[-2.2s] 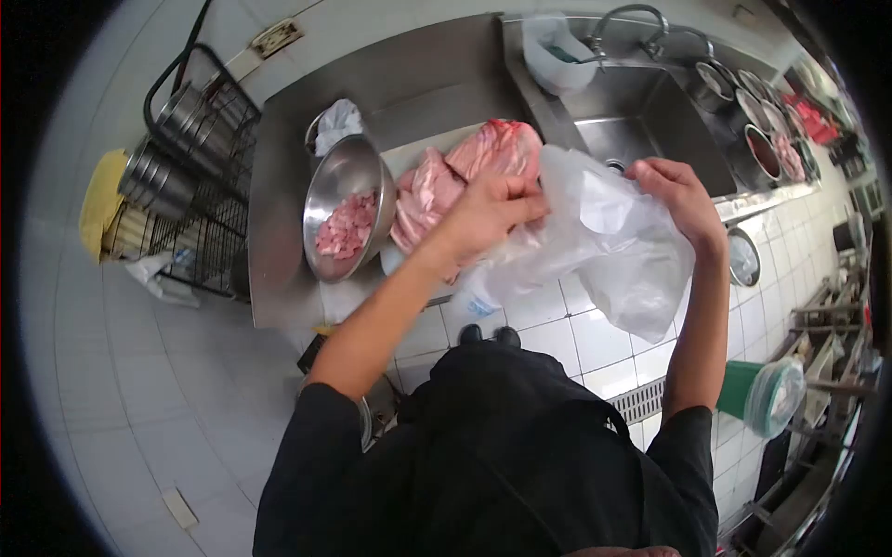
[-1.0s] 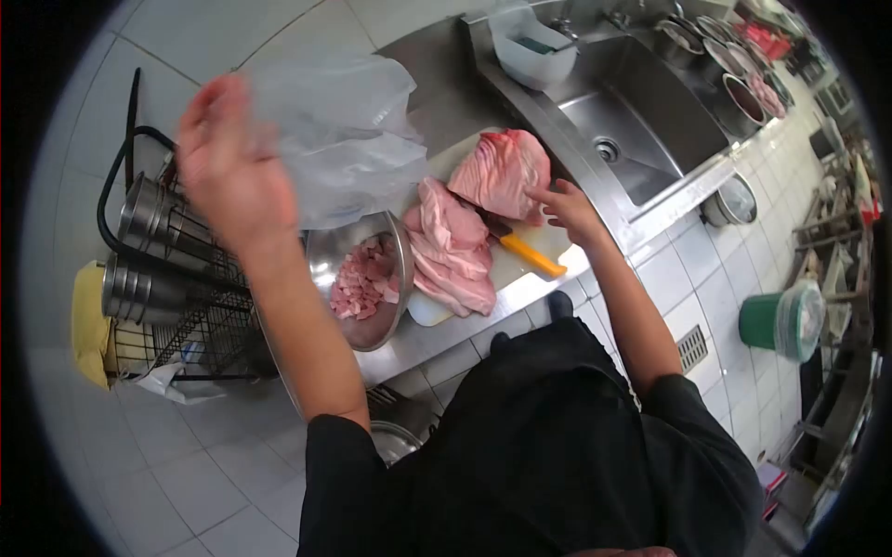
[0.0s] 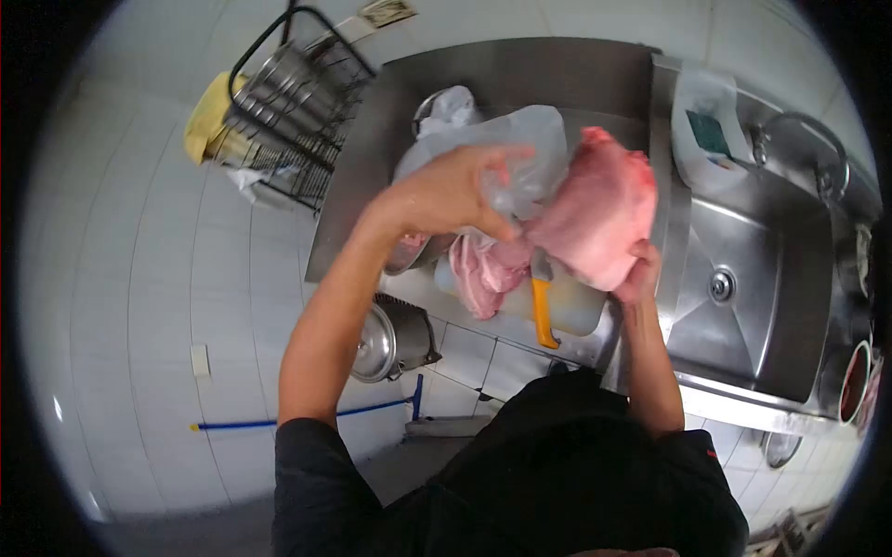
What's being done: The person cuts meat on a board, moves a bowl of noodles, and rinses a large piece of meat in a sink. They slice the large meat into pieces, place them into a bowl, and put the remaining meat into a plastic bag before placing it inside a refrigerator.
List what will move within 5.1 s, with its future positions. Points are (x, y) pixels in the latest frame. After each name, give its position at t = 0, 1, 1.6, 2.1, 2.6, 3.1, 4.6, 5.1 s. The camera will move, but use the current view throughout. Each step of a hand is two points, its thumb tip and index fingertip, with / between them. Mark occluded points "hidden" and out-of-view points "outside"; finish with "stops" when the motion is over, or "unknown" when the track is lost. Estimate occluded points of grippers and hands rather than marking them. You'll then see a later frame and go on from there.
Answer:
translucent plastic bag: (509, 153) (665, 423) (594, 540) outside outside (581, 518) (624, 482) (474, 531)
large chunk of raw pork: (599, 209) (680, 297) (608, 450) outside (547, 549) (572, 504) (635, 484) (481, 538)
left hand: (510, 228)/(525, 178) (663, 522)/(682, 511) outside/(492, 549) outside outside (551, 530)/(549, 512) unknown
right hand: (633, 249)/(611, 210) (700, 347)/(665, 325) (616, 480)/(593, 455) outside (552, 555)/(543, 551) (606, 495)/(599, 484) (619, 478)/(614, 477) (465, 532)/(459, 533)

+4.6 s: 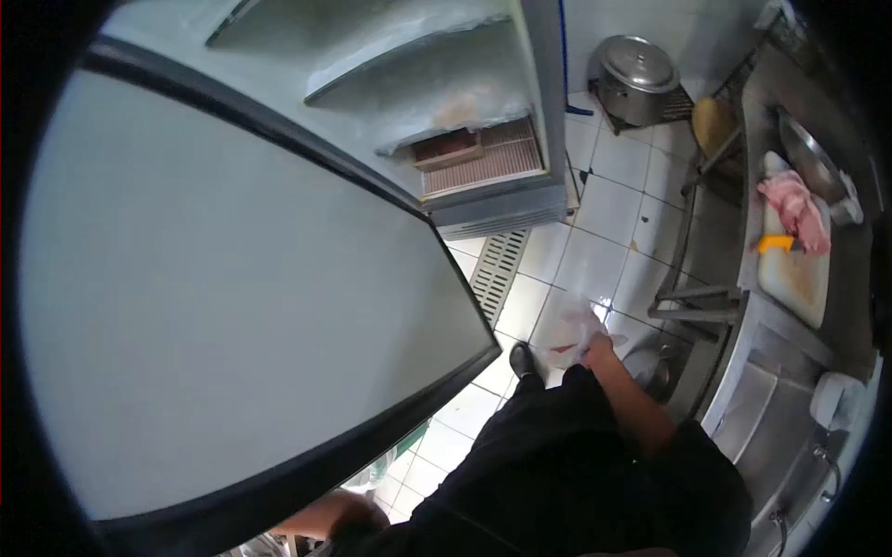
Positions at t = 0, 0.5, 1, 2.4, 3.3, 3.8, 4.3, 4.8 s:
translucent plastic bag: (574, 334) (508, 161) (500, 131) hidden hidden hidden hidden hidden
large chunk of raw pork: (564, 348) (494, 170) hidden hidden hidden hidden hidden hidden
steel bowl of diced meat: (811, 157) (811, 157) (811, 157) (811, 157) (820, 160) (849, 215) (737, 456) (727, 415)
orange-handled knife: (787, 244) (787, 244) (787, 244) (800, 259) (802, 270) stops
refrigerator door: (251, 299) (222, 289) (226, 306) outside hidden hidden hidden hidden
left hand: (153, 435)/(141, 424) (151, 435)/(149, 427) (175, 484)/(163, 466) (794, 143)/(788, 122) (794, 128)/(790, 138) (828, 130)/(832, 153) (801, 196)/(806, 181) (795, 211)/(802, 180)
right hand: (586, 328)/(583, 321) (527, 146)/(520, 140) (534, 271)/(530, 271) (789, 253)/(803, 259) (845, 177)/(832, 199) (841, 233)/(836, 232) (725, 447)/(722, 445) (723, 414)/(723, 406)

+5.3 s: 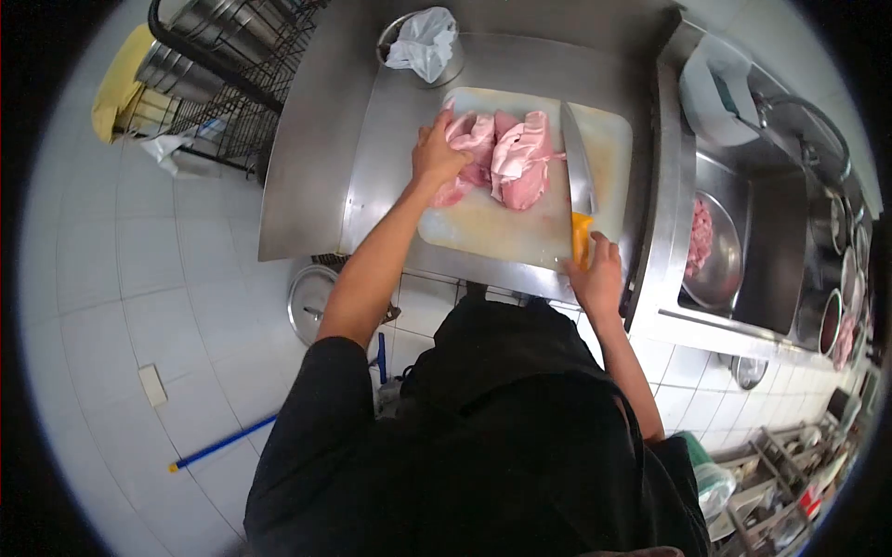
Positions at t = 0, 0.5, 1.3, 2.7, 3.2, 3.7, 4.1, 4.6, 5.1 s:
orange-handled knife: (580, 195) (592, 244) (601, 276) (582, 237) (595, 196) (568, 235) (567, 229) (575, 225) (598, 201)
lean pork slab: (521, 162) (532, 155) (578, 191) (567, 199) stops
left hand: (467, 156)/(448, 110) (539, 184)/(536, 158) (567, 227)/(561, 195) (578, 154)/(577, 145) (578, 151)/(578, 145) (566, 143)/(564, 140) stops
right hand: (577, 260)/(597, 232) (566, 297)/(586, 283) (588, 321)/(596, 313) (569, 276)/(581, 274) (583, 221)/(598, 215) (548, 273)/(564, 273) (549, 262)/(563, 266) (559, 259)/(578, 258) (586, 222)/(600, 228)

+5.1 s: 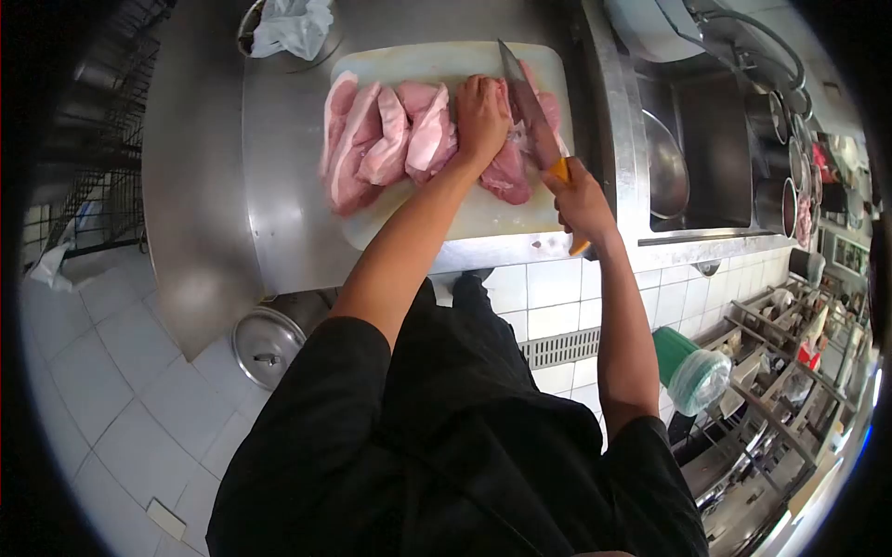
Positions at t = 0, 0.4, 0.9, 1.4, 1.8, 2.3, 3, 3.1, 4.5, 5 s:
orange-handled knife: (546, 146) (544, 192) (549, 252) (535, 255) (525, 205) (555, 254) (519, 233) (508, 187) (581, 269) (566, 216)
left hand: (501, 90)/(497, 87) (513, 164)/(509, 155) (502, 169)/(500, 160) (498, 165)/(497, 153) (500, 175)/(498, 160) (493, 168)/(494, 158) (491, 176)/(491, 165) (490, 175)/(489, 164) (494, 95)/(503, 86) (502, 145)/(537, 123)
right hand: (547, 176)/(558, 176) (545, 235)/(558, 229) (553, 301)/(566, 297) (538, 311)/(553, 305) (525, 246)/(542, 238) (561, 303)/(576, 295) (519, 273)/(538, 267) (509, 222)/(527, 214) (566, 312)/(577, 309) (550, 260)/(565, 258)

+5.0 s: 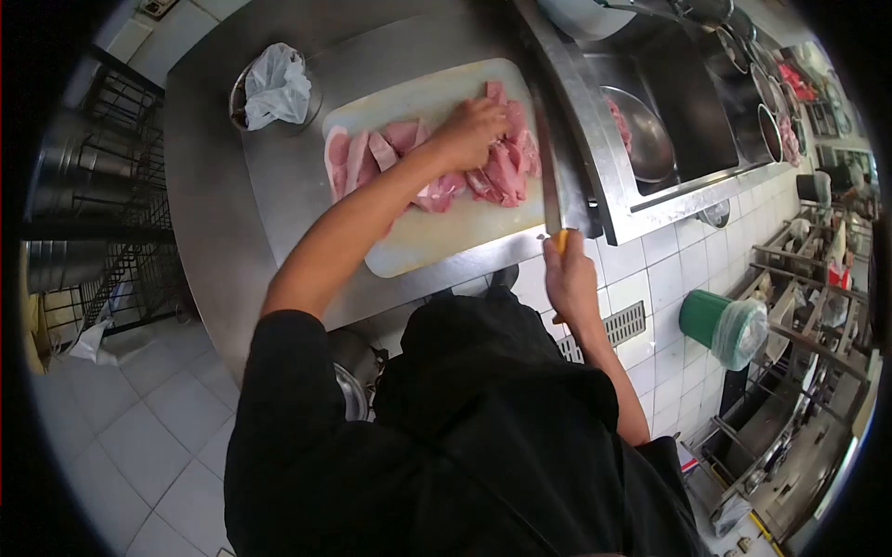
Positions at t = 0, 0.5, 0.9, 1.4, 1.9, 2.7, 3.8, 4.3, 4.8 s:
orange-handled knife: (552, 202) (595, 242) (604, 235) (607, 246) (607, 254) (548, 236) (525, 206) (516, 137) (515, 172)
left hand: (483, 157)/(508, 129) (502, 192)/(540, 154) (479, 144)/(489, 123) (494, 109)/(481, 78) (515, 201)/(532, 170) (511, 147)/(507, 145) (499, 144)/(496, 140) (498, 159)/(496, 144) (493, 144)/(489, 139)
right hand: (548, 243)/(562, 238) (589, 280)/(597, 282) (603, 271)/(610, 272) (611, 281)/(616, 276) (612, 292)/(617, 285) (552, 280)/(566, 277) (526, 240)/(539, 241) (518, 157)/(527, 166) (515, 198)/(528, 199)

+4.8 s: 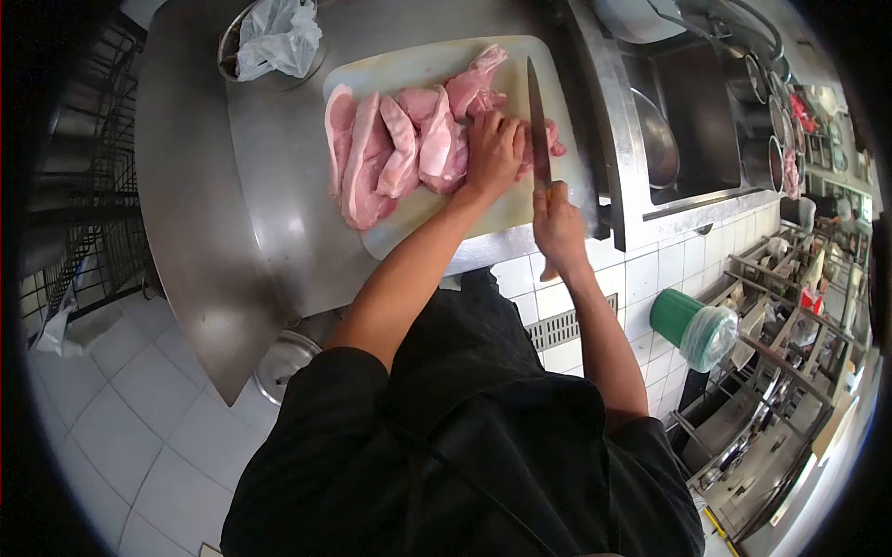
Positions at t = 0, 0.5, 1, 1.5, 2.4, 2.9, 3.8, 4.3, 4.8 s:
orange-handled knife: (542, 164) (551, 133) (545, 219) (528, 195) (534, 205) (532, 235) (550, 179) (592, 189) (574, 195)
lean pork slab: (521, 148) (519, 147) (526, 140) (525, 136) (526, 140) (530, 138) (522, 143) (535, 124) (534, 127)
left hand: (522, 130)/(519, 124) (521, 137)/(522, 124) (514, 125)/(510, 124) (515, 127)/(510, 127) (509, 147)/(507, 137) (517, 151)/(513, 145) (511, 188)/(508, 147) (530, 149)/(515, 107) (549, 146)/(544, 96)
right hand: (540, 192)/(552, 195) (549, 155)/(559, 161) (545, 254)/(558, 257) (524, 233)/(537, 235) (534, 238)/(546, 241) (530, 269)/(542, 275) (550, 205)/(557, 215) (587, 222)/(596, 225) (572, 222)/(581, 224)

